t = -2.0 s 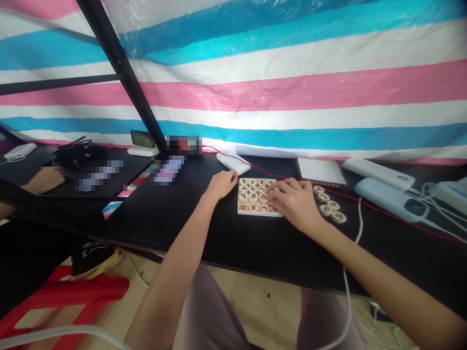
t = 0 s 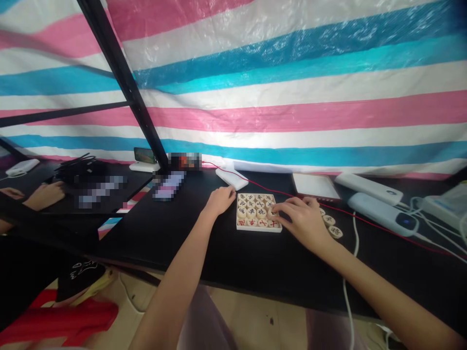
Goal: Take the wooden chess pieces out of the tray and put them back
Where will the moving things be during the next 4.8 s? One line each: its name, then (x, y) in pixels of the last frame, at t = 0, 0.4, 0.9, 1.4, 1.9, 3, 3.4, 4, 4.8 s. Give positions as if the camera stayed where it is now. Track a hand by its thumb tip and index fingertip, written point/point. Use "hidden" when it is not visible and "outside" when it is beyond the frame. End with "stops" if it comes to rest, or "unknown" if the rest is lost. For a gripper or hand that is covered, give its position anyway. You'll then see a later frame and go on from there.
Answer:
round wooden chess piece: (335, 231) (335, 231) (329, 239) (324, 246) (272, 220) stops
round wooden chess piece: (329, 220) (329, 220) (329, 220) (329, 220) (329, 220) (328, 235) (272, 215) (260, 220) (262, 221)
round wooden chess piece: (322, 212) (322, 212) (322, 212) (322, 212) (322, 212) (322, 212) (322, 212) (322, 212) (311, 225)
right hand: (273, 214)/(274, 211) (275, 216)/(273, 217) (293, 214)/(287, 211) (332, 255)/(323, 248) (276, 222)/(276, 220) (330, 239)/(326, 233) (272, 221)/(273, 218) (265, 222)/(264, 224) (291, 211)/(287, 205)

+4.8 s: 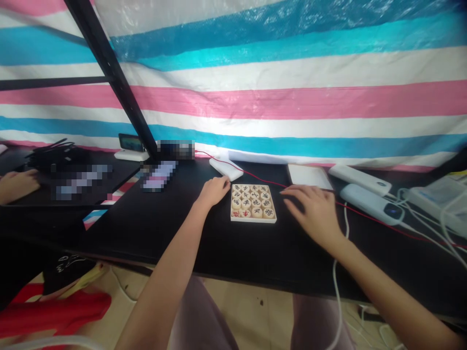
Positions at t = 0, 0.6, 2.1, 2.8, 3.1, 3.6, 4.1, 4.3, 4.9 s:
round wooden chess piece: (304, 215) (297, 225) (246, 211) stops
round wooden chess piece: (308, 196) (308, 196) hidden (339, 229) (275, 214) (237, 208) (236, 210) stops
right hand: (288, 202)/(284, 196) (300, 227)/(299, 226) (313, 214)/(303, 210) (341, 234)/(331, 224) (280, 216)/(276, 208) (235, 207)/(236, 210) (234, 208)/(233, 208) (255, 193)/(252, 190) (314, 188)/(316, 190)

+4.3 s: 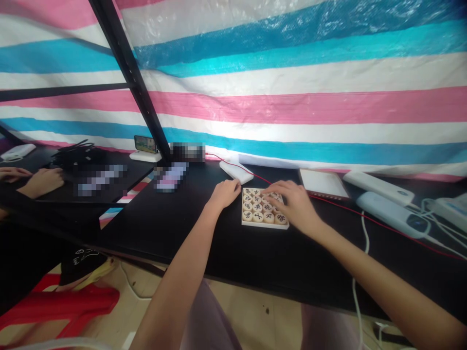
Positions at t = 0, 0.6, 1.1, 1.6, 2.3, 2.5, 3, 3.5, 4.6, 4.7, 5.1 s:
printed chess box lid: (324, 185) (323, 184) (301, 195) (276, 199) (266, 204) stops
left hand: (239, 187)/(238, 189) (238, 187)/(238, 189) (237, 175)/(236, 181) (242, 174)/(244, 186) (247, 184)/(242, 191) (245, 185)/(240, 192) (246, 186)/(240, 191) (246, 186)/(240, 191) (249, 182)/(247, 177) (250, 182)/(248, 179) (251, 184)/(248, 186)
right hand: (267, 198)/(264, 195) (329, 195)/(331, 197) (328, 176)/(317, 170) (289, 195)/(279, 192) (283, 198)/(277, 189) (280, 198)/(276, 187) (280, 199)/(276, 186) (280, 198)/(274, 188) (279, 199)/(278, 185) stops

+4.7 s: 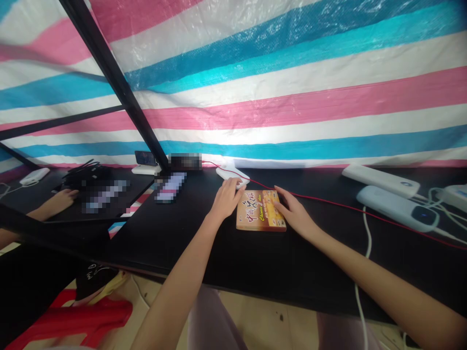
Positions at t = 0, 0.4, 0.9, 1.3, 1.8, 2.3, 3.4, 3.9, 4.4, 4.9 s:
printed chess box lid: (260, 210) (260, 210) (260, 209) (260, 209) (260, 207) (260, 207) (263, 207) (263, 207) (263, 207) (267, 201)
left hand: (244, 187)/(243, 184) (245, 189)/(244, 191) (245, 190)/(245, 191) (242, 189)/(244, 189) (240, 186)/(243, 188) (238, 184)/(241, 185) (234, 180)/(236, 192) (234, 180)/(233, 194) (234, 181)/(234, 193) (229, 179)/(235, 176)
right hand: (274, 201)/(274, 187) (275, 202)/(274, 187) (274, 202)/(273, 188) (273, 203)/(271, 189) (276, 201)/(275, 186) (277, 200)/(279, 178) (282, 198)/(273, 187) (282, 199)/(274, 187) (283, 198)/(275, 188) (288, 194)/(280, 184)

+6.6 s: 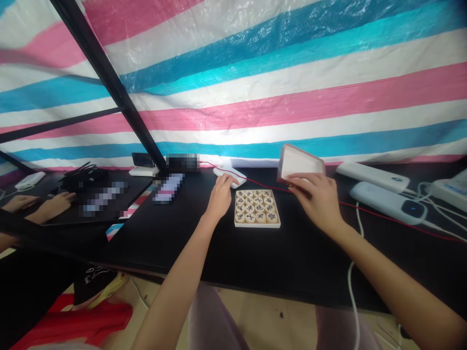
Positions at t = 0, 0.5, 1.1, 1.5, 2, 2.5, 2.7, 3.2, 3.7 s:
white tray of chess pieces: (257, 208) (257, 208) (257, 208) (257, 208) (257, 208) (257, 207) (256, 209) (257, 225) (256, 225)
printed chess box lid: (301, 165) (300, 173) (313, 178) stops
left hand: (228, 186)/(240, 185) (230, 187)/(241, 188) (227, 188)/(239, 189) (227, 188)/(239, 191) (229, 189)/(241, 191) (233, 185)/(237, 182) (234, 183)/(238, 184) (241, 187)/(244, 194) (240, 187)/(242, 194)
right hand: (293, 186)/(286, 181) (298, 187)/(289, 184) (312, 191)/(302, 184) (290, 195)/(283, 186) (281, 200)/(271, 188) (282, 205)/(270, 189) (282, 204)/(270, 189) (280, 200)/(269, 198) (270, 209)/(266, 206)

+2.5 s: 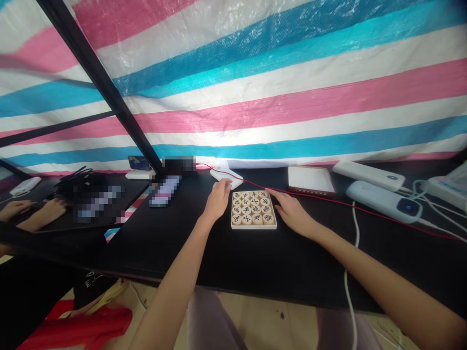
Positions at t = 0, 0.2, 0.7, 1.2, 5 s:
white tray of chess pieces: (253, 209) (252, 211) (253, 227) stops
left hand: (229, 186)/(233, 184) (230, 185)/(235, 185) (237, 188)/(240, 195) (236, 189)/(239, 196) unknown
right hand: (278, 206)/(266, 190) (279, 205)/(266, 190) (276, 201)/(266, 199) (266, 210)/(262, 207) (263, 209)/(249, 204)

